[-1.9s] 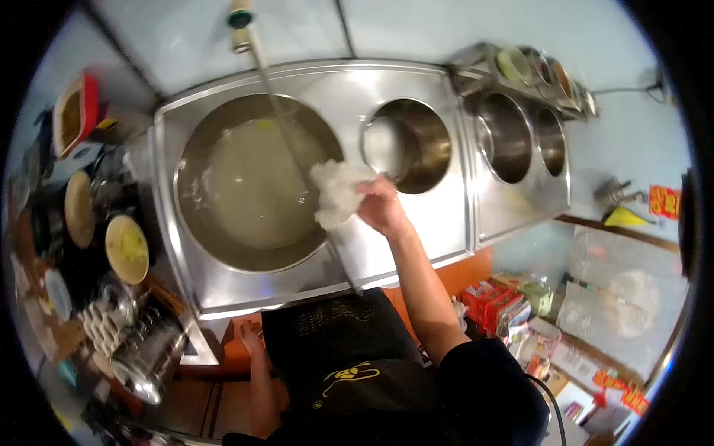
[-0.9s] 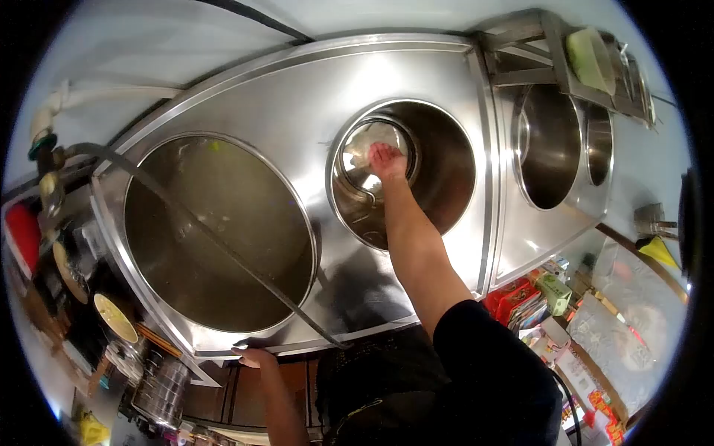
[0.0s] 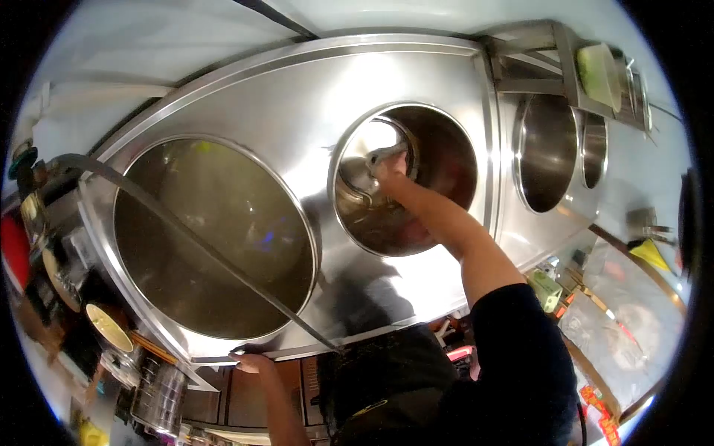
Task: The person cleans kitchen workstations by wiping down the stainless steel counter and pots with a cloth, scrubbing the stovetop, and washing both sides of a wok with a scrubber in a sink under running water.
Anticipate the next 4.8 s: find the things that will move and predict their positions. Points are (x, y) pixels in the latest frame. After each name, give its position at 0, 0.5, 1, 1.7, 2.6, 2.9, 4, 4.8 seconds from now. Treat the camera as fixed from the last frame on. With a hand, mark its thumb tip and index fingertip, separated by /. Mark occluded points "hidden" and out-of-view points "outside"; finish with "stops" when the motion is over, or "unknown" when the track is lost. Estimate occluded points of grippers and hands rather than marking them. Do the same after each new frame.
off-white cleaning cloth: (385, 157) (380, 134) (369, 159) (392, 121) (389, 128) (383, 202) (357, 152) (420, 273)
left hand: (227, 351)/(241, 358) (227, 351)/(240, 356) (229, 349)/(241, 357) (229, 353)/(239, 357) (228, 351)/(238, 356) (229, 351)/(241, 358) (229, 350)/(241, 359) (226, 366)/(234, 367)
right hand: (376, 177)/(382, 166) (369, 130)/(394, 133) (384, 178)/(372, 170) (389, 122)/(383, 121) (393, 152)/(388, 142) (403, 213)/(398, 209) (362, 172)/(359, 173) (453, 311)/(434, 302)

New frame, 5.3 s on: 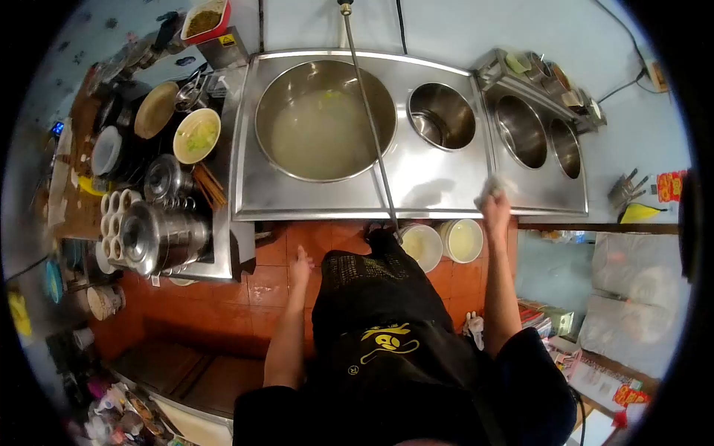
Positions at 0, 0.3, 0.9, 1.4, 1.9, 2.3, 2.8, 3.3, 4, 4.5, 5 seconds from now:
off-white cleaning cloth: (491, 192) (346, 182) (321, 198) stops
white plastic bucket: hidden hidden hidden hidden hidden hidden hidden hidden hidden (360, 221) (333, 230)
left hand: (298, 246)/(309, 256) (309, 306)/(319, 316) (360, 309)/(346, 313) (398, 337)/(388, 338) (381, 330)/(369, 332) (343, 320)/(335, 321) (286, 206)/(284, 209) (283, 213)/(282, 216) (279, 209)/(274, 207) (277, 203)/(268, 199) (305, 269)/(297, 266)
right hand: (490, 197)/(489, 192) (373, 249)/(376, 235) (443, 340)/(445, 341) (468, 345)/(467, 344) (464, 336)/(463, 339) (427, 347)/(430, 348) (361, 244)/(365, 235) (399, 186)/(403, 186) (399, 194)/(400, 193) (371, 235)/(380, 226) (351, 245)/(355, 237)

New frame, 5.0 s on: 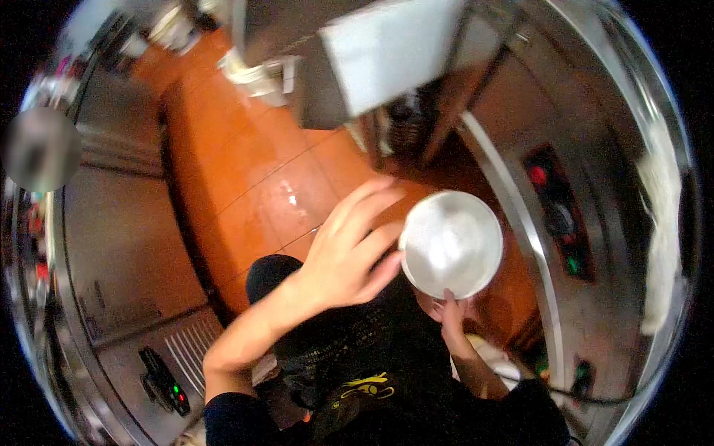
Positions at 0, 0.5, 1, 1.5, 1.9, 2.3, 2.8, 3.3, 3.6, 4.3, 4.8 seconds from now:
white plastic bucket: (451, 245) (456, 249) (436, 246) (406, 278) (197, 423) (38, 333) hidden hidden hidden hidden hidden
left hand: (400, 253)/(402, 225) (304, 307)/(295, 285) (304, 364)/(300, 342) (329, 424)/(323, 406) outside (78, 377)/(104, 365) unknown
right hand: (446, 291)/(457, 286) (490, 258)/(485, 254) (466, 270)/(480, 281) (419, 247)/(427, 265) (104, 327)/(134, 376) unknown

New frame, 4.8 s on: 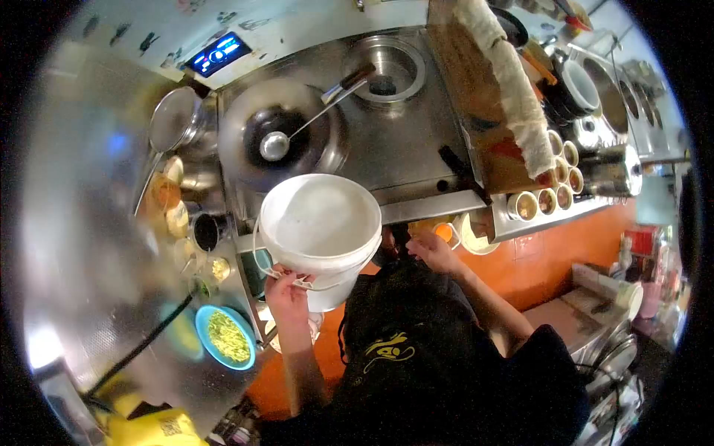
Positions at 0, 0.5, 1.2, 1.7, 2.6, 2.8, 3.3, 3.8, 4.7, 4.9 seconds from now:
white plastic bucket: (319, 236) (333, 220) (334, 217) (338, 216) (347, 214) (349, 215) (357, 211) (343, 220) (342, 188) (340, 179)
black scrubbing brush: (459, 168) (459, 168) (457, 168) (401, 200) (424, 184) (451, 170) (461, 169) stops
left hand: (288, 277)/(282, 268) (298, 252)/(291, 242) (299, 240)/(293, 226) (304, 231)/(301, 218) (317, 208)/(317, 196) (324, 204)/(323, 192) (341, 189)/(338, 180) (328, 232)/(323, 219) (383, 162)/(382, 157) (397, 152)/(395, 146)
right hand: (411, 242)/(410, 235) (462, 209)/(464, 205) (470, 197)/(471, 186) (414, 203)/(411, 196) (442, 193)/(440, 190) (466, 191)/(465, 182) (455, 195)/(463, 183) (396, 198)/(387, 209) (391, 202)/(387, 204) (388, 197)/(380, 198)

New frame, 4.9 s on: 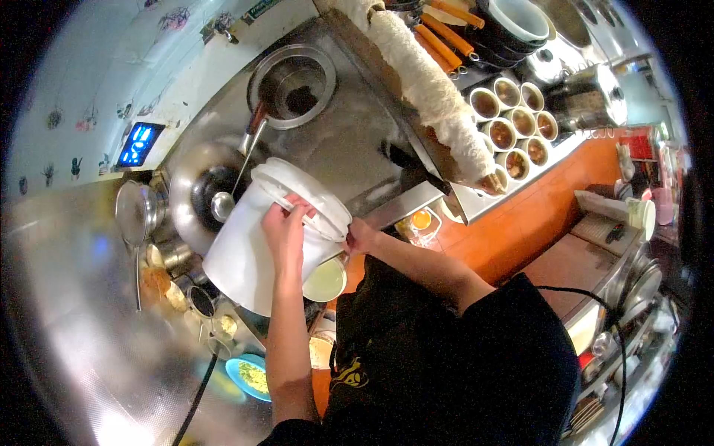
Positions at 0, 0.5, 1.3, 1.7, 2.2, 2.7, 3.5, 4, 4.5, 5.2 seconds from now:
white plastic bucket: (277, 236) (281, 241) (349, 341) (485, 316) (598, 261) (607, 177) hidden hidden hidden hidden
left hand: (305, 206)/(304, 197) (275, 278)/(268, 263) (338, 378)/(332, 367) (475, 347)/(464, 322) (545, 283)/(538, 285) (543, 233)/(539, 236) (565, 166)/(564, 172) (582, 201)/(581, 205) (573, 286)/(569, 288) unknown
right hand: (341, 219)/(332, 224) (343, 220)/(332, 227) (399, 345)/(397, 326) (501, 342)/(491, 332) (590, 288)/(588, 285) (612, 199)/(609, 199) (558, 108)/(556, 108) (580, 143)/(577, 146) (586, 162)/(587, 169) (447, 217)/(438, 206)

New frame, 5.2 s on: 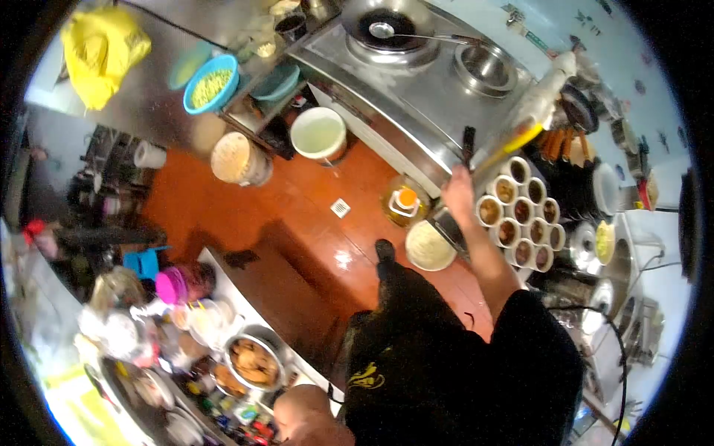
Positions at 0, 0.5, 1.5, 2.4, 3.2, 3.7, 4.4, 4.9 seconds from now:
black scrubbing brush: (467, 148) (442, 118) (384, 61) (329, 44) (468, 113) (473, 142) (481, 97) (481, 97)
long steel ladle: (394, 33) (394, 33) (394, 33) (394, 33) (394, 34) (394, 34) (383, 47) (385, 44)
left hand: outside (120, 229)/(127, 224) (256, 192)/(260, 193) (258, 173)/(263, 177) (355, 48)/(349, 54) (456, 34)/(461, 42) (391, 54)/(393, 58) (370, 50)/(376, 50)
right hand: (448, 182)/(454, 172) (452, 158)/(458, 152) (391, 72)/(391, 71) (339, 52)/(341, 54) (451, 134)/(462, 133) (455, 168)/(464, 172) (452, 45)/(453, 47) (376, 42)/(388, 48)

